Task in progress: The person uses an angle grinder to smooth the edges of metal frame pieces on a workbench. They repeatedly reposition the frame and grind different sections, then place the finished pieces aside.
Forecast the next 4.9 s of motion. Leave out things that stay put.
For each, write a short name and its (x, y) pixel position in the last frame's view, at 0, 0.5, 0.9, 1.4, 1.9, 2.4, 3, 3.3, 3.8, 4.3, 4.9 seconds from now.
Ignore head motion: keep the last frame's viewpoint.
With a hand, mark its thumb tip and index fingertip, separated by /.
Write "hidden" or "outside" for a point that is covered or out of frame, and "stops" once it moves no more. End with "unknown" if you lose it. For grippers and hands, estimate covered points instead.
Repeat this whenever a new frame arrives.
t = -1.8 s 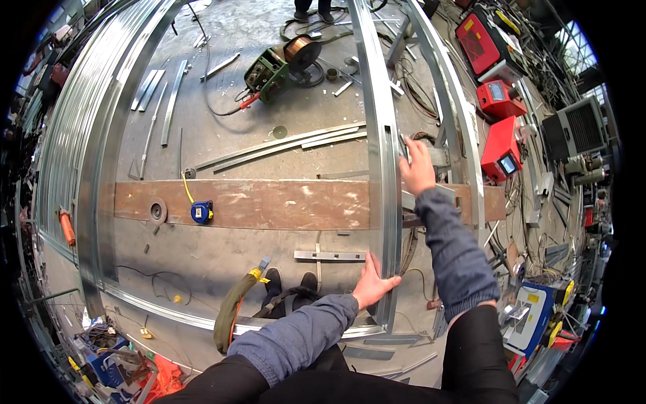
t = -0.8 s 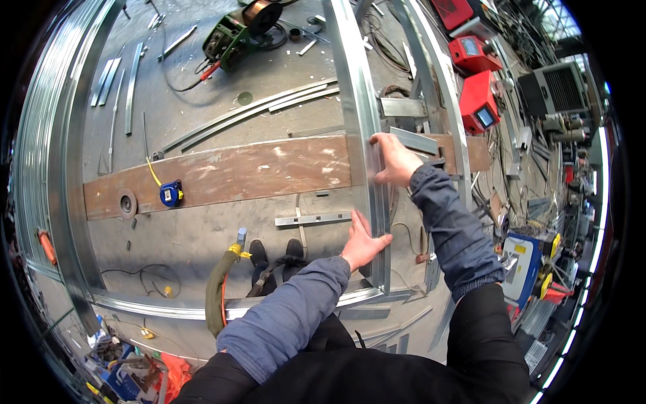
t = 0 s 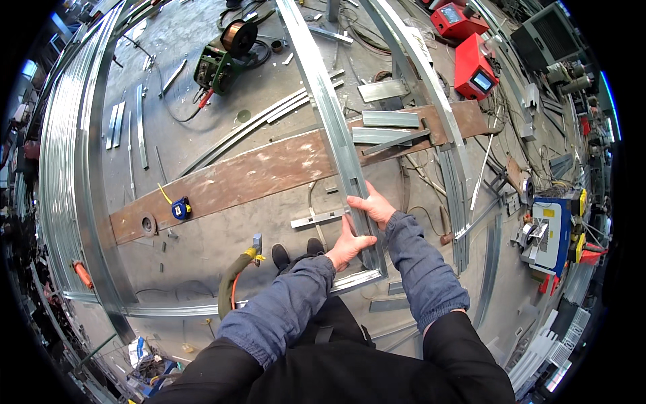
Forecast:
long galvanized rectangular steel tube: (325, 106) (322, 109) (305, 118) (298, 95) (303, 108) (301, 103) (312, 76) (311, 71) (297, 73) (299, 67) (280, 81)
left hand: (373, 239)/(356, 212) (368, 239)/(353, 216) (350, 247)/(333, 221) (355, 242)/(332, 221) (354, 243)/(328, 222) (354, 244)/(331, 222) (376, 261)/(360, 227) (398, 269)/(365, 225) (392, 307)/(336, 238) (395, 308)/(335, 235) (356, 296)/(338, 259)
right hand: (349, 199)/(353, 181) (359, 187)/(355, 183) (356, 187)/(363, 175) (356, 181)/(345, 141) (391, 152)/(407, 126) (393, 146)/(409, 132) (339, 232)/(338, 194) (357, 234)/(350, 205) (344, 242)/(336, 205) (343, 244)/(335, 200) (318, 267)/(319, 215)

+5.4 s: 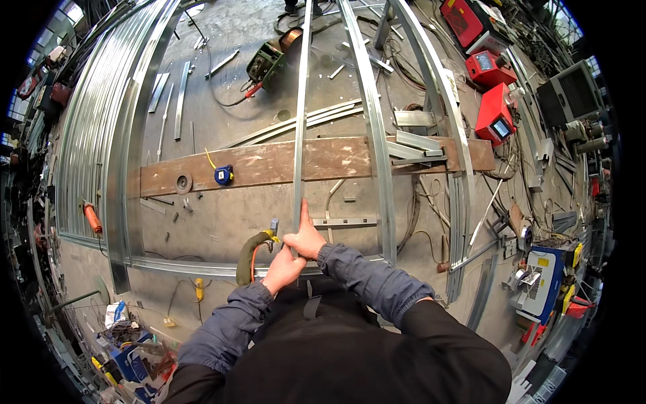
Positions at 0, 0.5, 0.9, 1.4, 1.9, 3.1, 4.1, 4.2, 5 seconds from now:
long galvanized rectangular steel tube: (301, 116) (275, 113) (265, 112) (287, 87) (285, 82) (276, 79) stops
orange angle grinder: (92, 217) (92, 217) (92, 217) (92, 217) (92, 214) (213, 226) (334, 155) (332, 153) (345, 157)
left hand: (302, 258)/(296, 243) (274, 248)/(273, 241) (255, 253)/(245, 237) (108, 251)/(102, 246) (110, 214)/(109, 216) (195, 265)/(202, 245) (326, 203)/(323, 176) (330, 195)/(323, 176) (338, 193)/(333, 183)
right hand: (287, 236)/(310, 198) (272, 215)/(276, 219) (271, 210)/(285, 214) (300, 210)/(309, 212) (312, 221)/(322, 227) (217, 224)/(212, 216) (320, 155)/(338, 160) (320, 154)/(339, 159) (331, 159)/(348, 166)

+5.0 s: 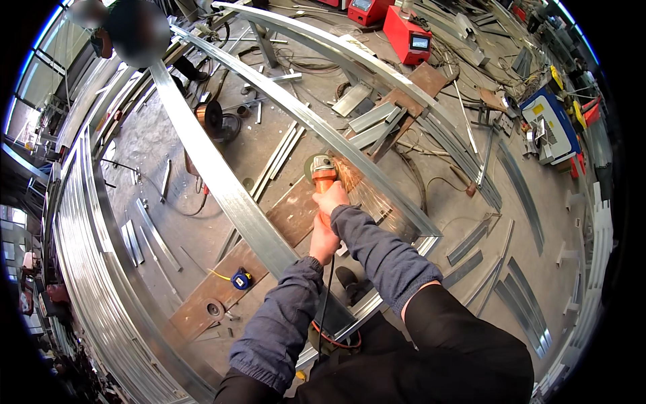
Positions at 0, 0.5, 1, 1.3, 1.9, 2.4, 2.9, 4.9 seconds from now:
left hand: (345, 220)/(334, 214) (353, 220)/(338, 215) (358, 222)/(343, 214) (354, 221)/(337, 214) stops

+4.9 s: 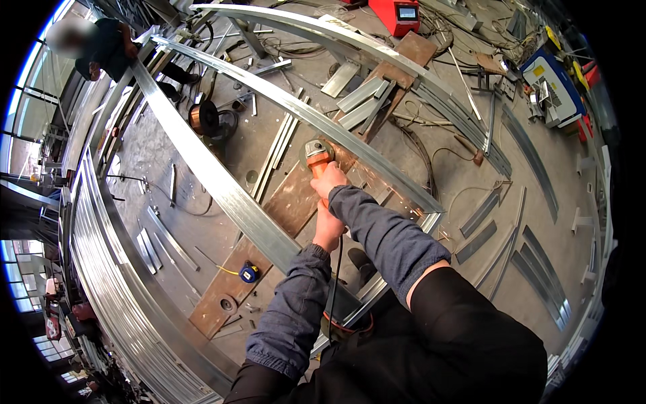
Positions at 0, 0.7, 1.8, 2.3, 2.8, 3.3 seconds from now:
orange angle grinder: (321, 170) (320, 179) (323, 167) (323, 167) (325, 167) (331, 186)
left hand: (350, 203)/(333, 195) (357, 205)/(339, 200) (356, 200)/(335, 194) (356, 200)/(336, 196) (358, 200)/(338, 196) (371, 220)/(353, 211)
right hand: (314, 181)/(331, 169) (318, 191)/(332, 176) (317, 180)/(333, 166) (317, 180)/(333, 167) (317, 180)/(335, 166) (324, 192)/(335, 184)

